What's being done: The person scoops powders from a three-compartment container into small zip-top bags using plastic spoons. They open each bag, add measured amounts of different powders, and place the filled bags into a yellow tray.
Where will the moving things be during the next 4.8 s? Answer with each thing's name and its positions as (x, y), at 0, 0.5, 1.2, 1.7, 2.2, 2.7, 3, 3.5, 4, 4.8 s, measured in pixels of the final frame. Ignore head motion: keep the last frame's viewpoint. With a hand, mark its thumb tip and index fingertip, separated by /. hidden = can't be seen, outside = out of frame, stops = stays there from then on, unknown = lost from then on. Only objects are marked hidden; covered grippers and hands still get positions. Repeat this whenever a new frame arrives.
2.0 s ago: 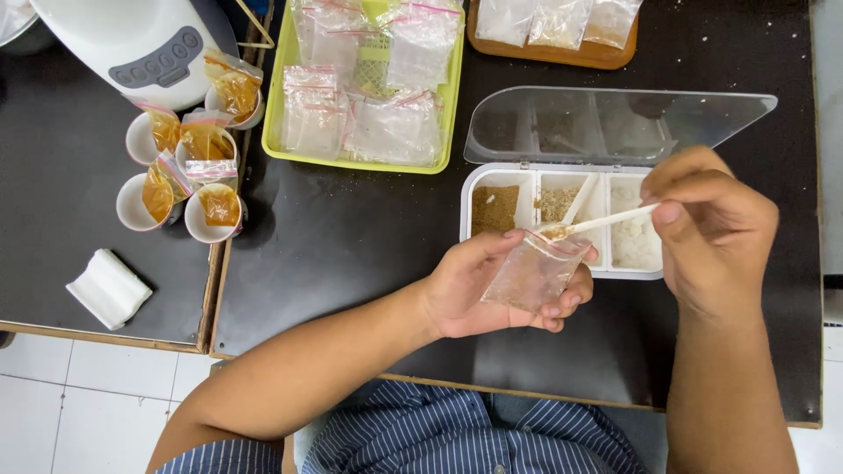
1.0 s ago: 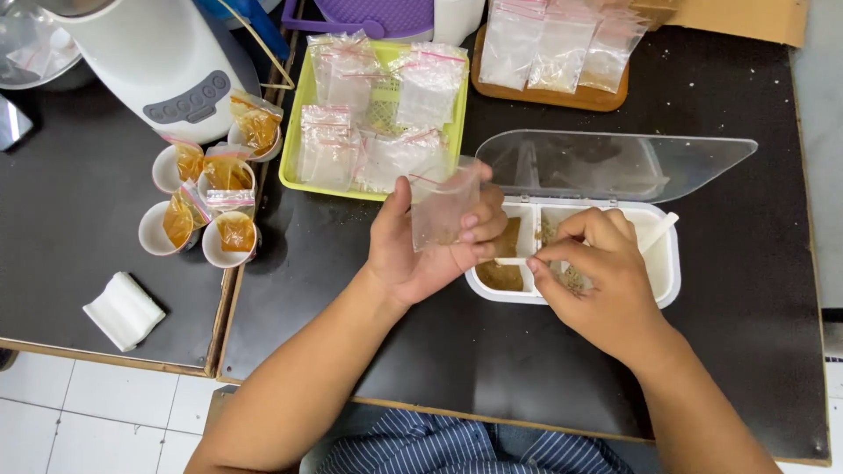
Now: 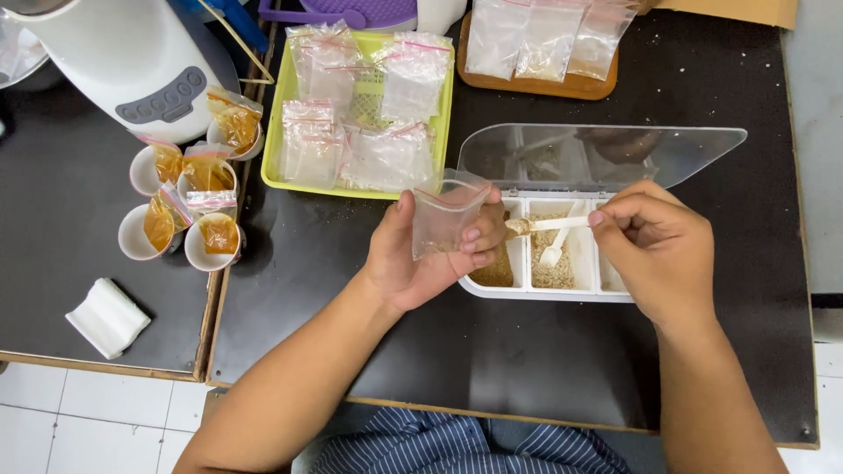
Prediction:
small clear zip-top bag: (448, 216) (516, 287) (522, 295) (527, 294) (436, 221) (425, 209) (423, 208) (426, 208) (431, 206) (440, 212)
white plastic spoon: (553, 224) (583, 202) (585, 255) (604, 255) (529, 236) (504, 233) (499, 245) (516, 257) (547, 227) (559, 218)
left hand: (404, 197)/(497, 201) (495, 261)/(569, 281) (506, 271)/(579, 288) (503, 289)/(580, 285) (385, 210)/(480, 187) (372, 197)/(469, 170) (372, 196)/(469, 168) (377, 192)/(471, 166) (384, 187)/(472, 167) (397, 185)/(486, 183)
right hand: (593, 218)/(591, 225) (625, 204)/(624, 209) (632, 242)/(626, 239) (662, 238)/(655, 236) (552, 244)/(557, 250) (516, 244)/(519, 249) (510, 251)/(510, 254) (547, 250)/(550, 255) (596, 232)/(587, 241) (606, 223)/(598, 231)

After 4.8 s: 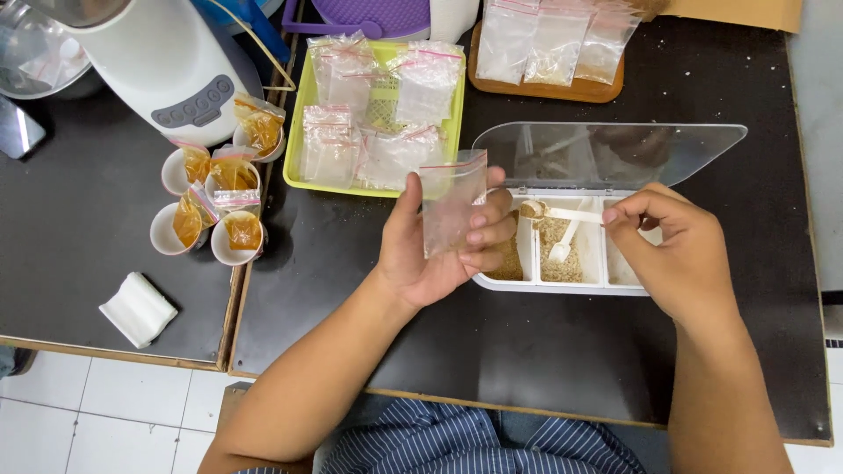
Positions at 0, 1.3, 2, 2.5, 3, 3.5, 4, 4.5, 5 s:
small clear zip-top bag: (453, 203) (521, 273) (472, 215) (445, 197) (432, 193) (436, 190) (437, 189) (439, 191) (463, 188)
white plastic spoon: (566, 213) (592, 240) (605, 198) (528, 219) (505, 245) (516, 244) (567, 215) stops
left hand: (413, 177)/(496, 176) (509, 243)/(591, 268) (437, 199)/(531, 184) (413, 181)/(499, 159) (411, 179)/(475, 167) (410, 188)/(480, 166) (406, 178)/(478, 167) (408, 165)/(482, 170) (457, 204)/(487, 164)
right hand: (613, 218)/(604, 224) (636, 230)/(633, 232) (660, 203)/(660, 213) (550, 216)/(557, 219) (526, 243)/(530, 250) (540, 241)/(547, 250) (605, 208)/(603, 219) stops

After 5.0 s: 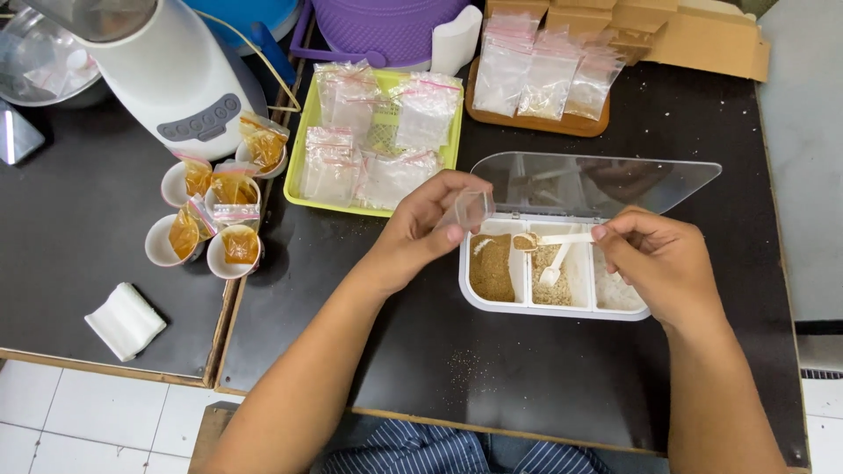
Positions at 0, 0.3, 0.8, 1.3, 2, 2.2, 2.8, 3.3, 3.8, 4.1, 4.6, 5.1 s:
small clear zip-top bag: (465, 213) (470, 219) (482, 229) (485, 232) (494, 250) (495, 252) (446, 212) (454, 216) stops
white plastic spoon: (560, 240) (560, 238) (567, 237) (566, 239) (538, 251) (536, 252) (536, 248) (514, 274) (519, 275) (527, 268) (554, 248) (555, 249)
left hand: (460, 228)/(487, 192) (495, 244)/(493, 189) (508, 260)/(502, 199) (508, 263)/(504, 202) (519, 280)/(520, 224) (520, 283)/(522, 224) (426, 191)/(483, 178) (432, 196)/(497, 187) (439, 204)/(501, 192) (441, 205)/(501, 196) (435, 202)/(497, 193) (434, 202)/(496, 191)
right hand: (595, 231)/(597, 246) (596, 231)/(598, 244) (604, 233)/(606, 242) (604, 232)/(605, 246) (573, 260)/(569, 256) (573, 259)/(569, 256) (567, 252)/(565, 250) (533, 274)/(532, 276) (545, 272)/(543, 279) (558, 264)/(561, 278) (594, 244)/(591, 250) (595, 243)/(592, 248)

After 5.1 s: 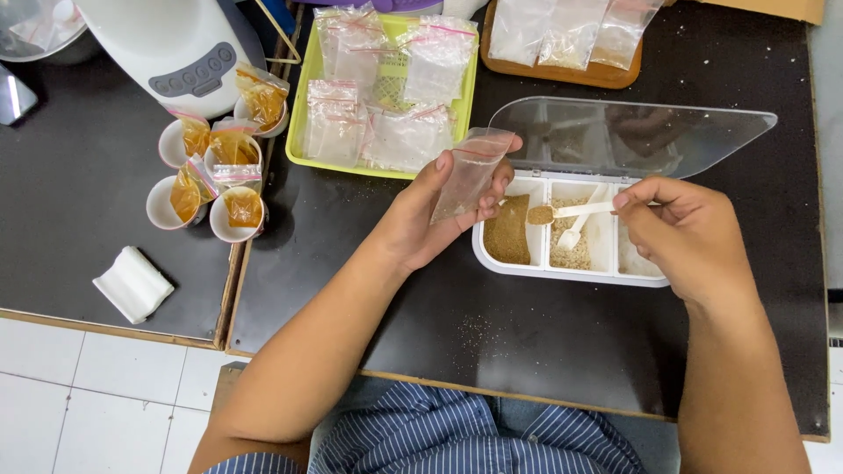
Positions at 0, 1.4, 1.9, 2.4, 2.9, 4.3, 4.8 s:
small clear zip-top bag: (470, 176) (467, 174) (476, 184) (470, 177) (484, 192) (447, 186) (444, 176)
white plastic spoon: (577, 211) (581, 206) (589, 200) (541, 230) (600, 184) (556, 205) (516, 197)
left hand: (448, 155)/(516, 145) (445, 153)/(515, 144) (445, 153)/(530, 158) (441, 142)/(521, 148) (457, 157)/(542, 180) (394, 177)/(491, 150) (393, 159)/(489, 137)
right hand: (622, 204)/(617, 210) (626, 199)/(622, 204) (634, 194)/(630, 201) (571, 229)/(571, 232) (645, 184)/(648, 195) (600, 209)/(597, 215) (535, 205)/(527, 207)

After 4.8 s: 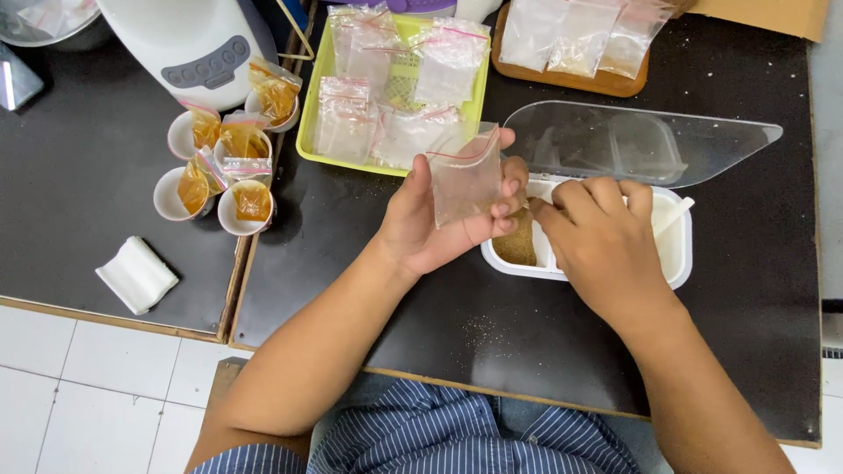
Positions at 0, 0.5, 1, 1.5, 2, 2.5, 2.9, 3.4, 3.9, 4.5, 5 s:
small clear zip-top bag: (465, 176) (460, 168) (460, 166) (459, 162) (458, 161) (461, 159) (466, 160) (462, 157) (499, 193) (510, 200) (531, 238)
white plastic spoon: (528, 200) (528, 208) (530, 206) (527, 206) (520, 224) (522, 238) (519, 251) (558, 224) (579, 218) (586, 217) (649, 199)
left hand: (417, 158)/(510, 140) (418, 146)/(505, 129) (420, 145)/(503, 127) (420, 141)/(501, 125) (419, 139)/(500, 124) (424, 140)/(503, 126) (428, 142)/(510, 129) (425, 142)/(506, 125) (464, 205)/(537, 179) (482, 206)/(549, 193) (520, 199)/(581, 243)
right hand: (547, 209)/(539, 211) (555, 214)/(544, 215) (555, 206)/(543, 215) (542, 219)/(554, 234) (535, 234)/(529, 236) (549, 243)/(545, 250) (541, 249)/(548, 253) (600, 214)/(601, 228) (620, 208)/(623, 218) (627, 203)/(631, 215) (709, 196)/(701, 217)

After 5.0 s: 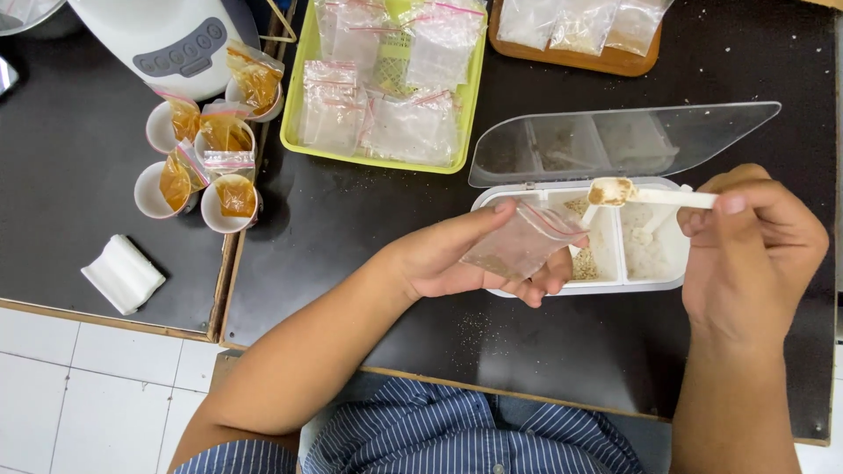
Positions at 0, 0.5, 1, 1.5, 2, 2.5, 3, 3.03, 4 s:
small clear zip-top bag: (524, 242) (533, 247) (453, 178) (487, 193) (513, 226) (526, 229) (529, 232) (528, 232) (514, 221)
white plastic spoon: (655, 196) (604, 237) (560, 244) (572, 230) (589, 220) (638, 228) (585, 234) (582, 234) (685, 238)
left hand: (511, 201)/(579, 247) (528, 229)/(583, 255) (412, 160)/(504, 157) (463, 194)/(536, 175) (529, 266)/(550, 202) (555, 267)/(555, 188) (559, 271)/(562, 191) (559, 272)/(563, 192) (541, 268)/(545, 177)
right hand: (721, 194)/(711, 216) (669, 232)/(663, 234) (603, 240)/(601, 243) (615, 218)/(615, 231) (632, 203)/(633, 218) (698, 212)/(701, 229) (634, 225)/(635, 234) (635, 225)/(636, 232) (759, 256)/(739, 258)

